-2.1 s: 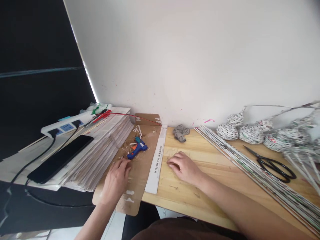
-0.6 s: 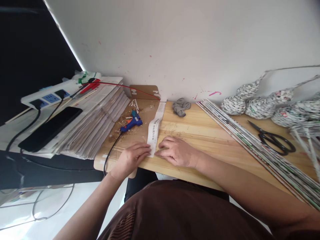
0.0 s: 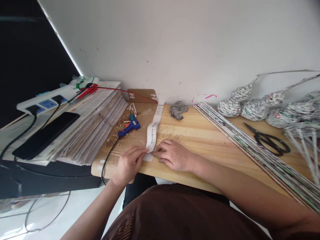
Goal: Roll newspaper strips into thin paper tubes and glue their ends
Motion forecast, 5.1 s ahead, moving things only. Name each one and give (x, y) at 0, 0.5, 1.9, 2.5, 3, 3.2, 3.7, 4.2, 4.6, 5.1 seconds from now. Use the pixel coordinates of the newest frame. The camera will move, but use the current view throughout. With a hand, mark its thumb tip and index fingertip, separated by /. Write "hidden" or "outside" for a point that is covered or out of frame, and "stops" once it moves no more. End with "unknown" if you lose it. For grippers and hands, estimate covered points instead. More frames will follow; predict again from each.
newspaper strip with green print: (153, 130) (162, 136) (161, 143) (172, 130) (180, 123) (181, 122) (179, 124) (175, 127) (174, 128) (173, 130)
newspaper strip with blue patch: hidden hidden (154, 128) (164, 152) (164, 151) (164, 151) (165, 146) (163, 142) (152, 135) (156, 132)
left hand: (144, 155)/(150, 151) (157, 167)/(164, 164) (153, 133)/(150, 128) (152, 136)/(149, 137) (168, 135)/(160, 131) (167, 133)/(164, 130) (159, 129)/(164, 127) (158, 129)/(158, 122) (151, 124)/(155, 119) (152, 128)/(153, 120)
right hand: (160, 161)/(153, 156) (162, 142)/(165, 150) (164, 144)/(165, 148) (173, 131)/(165, 131) (185, 121)/(181, 114) (188, 119)/(185, 112) (185, 119)/(180, 120) (181, 122)/(177, 124) (180, 122)/(176, 125) (177, 125)/(175, 128)

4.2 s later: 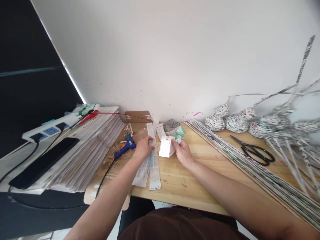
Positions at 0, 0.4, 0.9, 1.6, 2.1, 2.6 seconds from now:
newspaper strip with green print: (168, 144) (166, 145) (165, 147) (166, 156) (166, 161) (155, 165)
newspaper strip with blue patch: (154, 160) (144, 153) (147, 155) stops
left hand: (153, 147)/(152, 141) (146, 142)/(149, 138) (147, 147)/(148, 139) (157, 141)/(159, 155) (152, 153)/(152, 152) (145, 187)/(148, 174)
right hand: (172, 140)/(169, 141) (171, 140)/(168, 142) (168, 142)/(167, 145) (167, 146)/(165, 149) (167, 150)/(163, 152) (166, 147)/(164, 143)

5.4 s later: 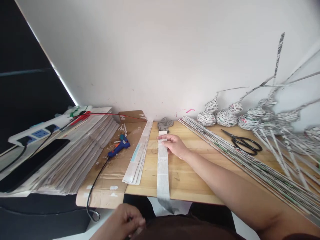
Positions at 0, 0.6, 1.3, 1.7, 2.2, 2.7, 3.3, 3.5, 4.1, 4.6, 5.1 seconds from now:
newspaper strip with green print: (163, 172) (171, 167) (170, 165) (170, 164) (170, 164) (169, 166) (163, 165) (162, 165) (162, 167) stops
left hand: (140, 210)/(137, 224) (164, 130)/(161, 118) (170, 122)/(168, 125) (171, 124)/(169, 120) (173, 120)/(170, 124) (156, 122)/(159, 126) (160, 132)/(163, 131) (161, 134)/(167, 135) (163, 134)/(167, 135) stops
right hand: (161, 142)/(157, 138) (170, 138)/(165, 137) (168, 139)/(164, 138) (169, 139)/(164, 138) (168, 139)/(164, 138) (168, 137)/(164, 135) (169, 126)/(171, 118) (163, 122)/(164, 122) (166, 115)/(167, 119) (173, 124)/(171, 126) unknown

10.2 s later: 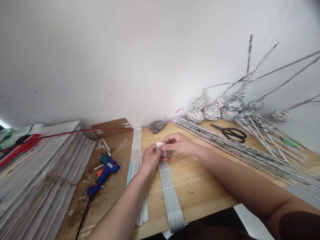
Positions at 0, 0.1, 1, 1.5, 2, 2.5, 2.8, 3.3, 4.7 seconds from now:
right hand: (163, 149)/(162, 148) (163, 149)/(162, 147) (165, 145)/(162, 147) (166, 142)/(166, 146) (166, 137)/(165, 142) (164, 143)/(164, 148) (164, 142)/(166, 147) (162, 142)/(164, 145) (163, 140)/(167, 145)

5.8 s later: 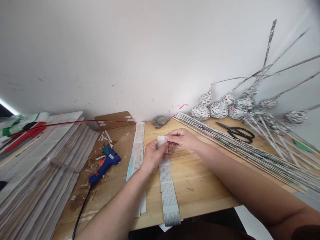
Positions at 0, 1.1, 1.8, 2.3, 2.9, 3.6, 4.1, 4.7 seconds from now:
right hand: (165, 138)/(166, 142) (165, 138)/(164, 141) (162, 138)/(167, 141) (163, 123)/(163, 120) (162, 122)/(165, 128) (168, 139)/(168, 144) stops

